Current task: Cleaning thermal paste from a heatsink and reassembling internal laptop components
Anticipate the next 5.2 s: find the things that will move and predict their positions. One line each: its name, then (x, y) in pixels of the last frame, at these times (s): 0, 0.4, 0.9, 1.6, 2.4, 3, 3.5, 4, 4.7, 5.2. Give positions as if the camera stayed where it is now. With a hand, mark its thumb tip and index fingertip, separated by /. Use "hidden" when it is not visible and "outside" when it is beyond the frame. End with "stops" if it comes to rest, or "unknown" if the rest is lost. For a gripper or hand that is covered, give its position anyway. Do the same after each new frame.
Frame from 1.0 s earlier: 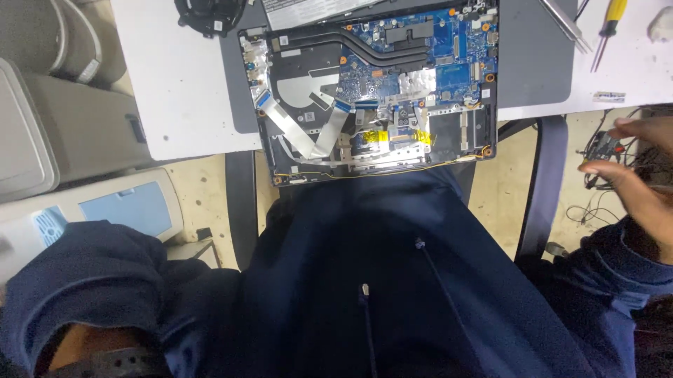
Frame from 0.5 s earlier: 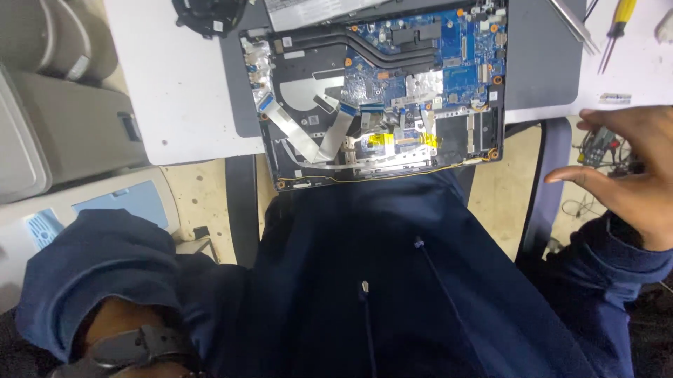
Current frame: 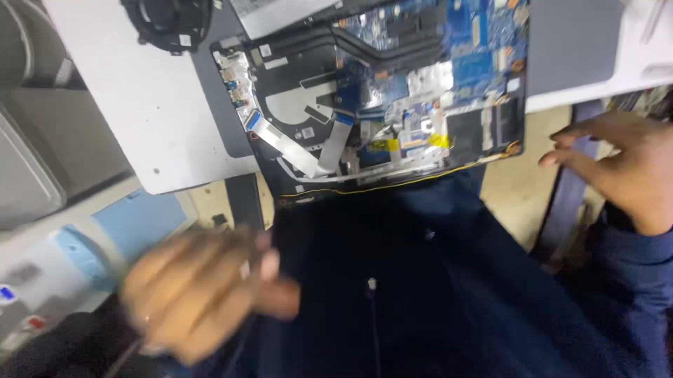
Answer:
left hand: (306, 298)/(281, 260) (370, 173)/(343, 135) (394, 152)/(382, 125) (416, 212)/(416, 191) (408, 197)/(408, 181) (408, 186)/(409, 169) (409, 191)/(408, 173) (430, 114)/(419, 129) (435, 113)/(423, 111) (433, 108)/(425, 114)
right hand: (555, 153)/(565, 139) (569, 137)/(565, 163) (541, 164)/(546, 168) (448, 155)/(454, 136) (446, 154)/(450, 145) (441, 134)/(449, 123) (439, 130)/(448, 126) (447, 130)/(449, 122) (444, 133)/(448, 123) (443, 135)/(446, 122)

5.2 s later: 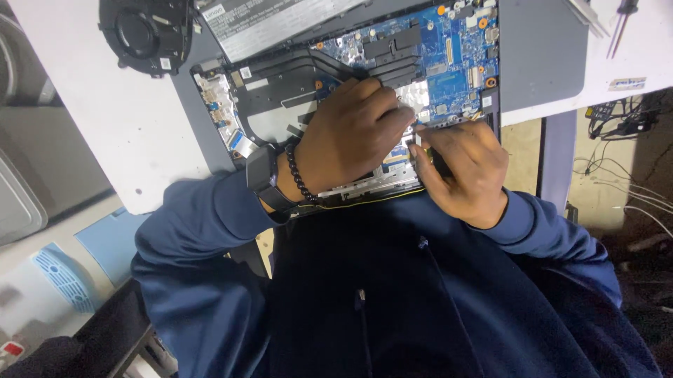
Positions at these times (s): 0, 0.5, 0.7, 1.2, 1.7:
left hand: (404, 120)/(397, 126) (404, 100)/(394, 100) (398, 99)/(394, 104) (397, 102)/(395, 99) (403, 109)/(394, 104)

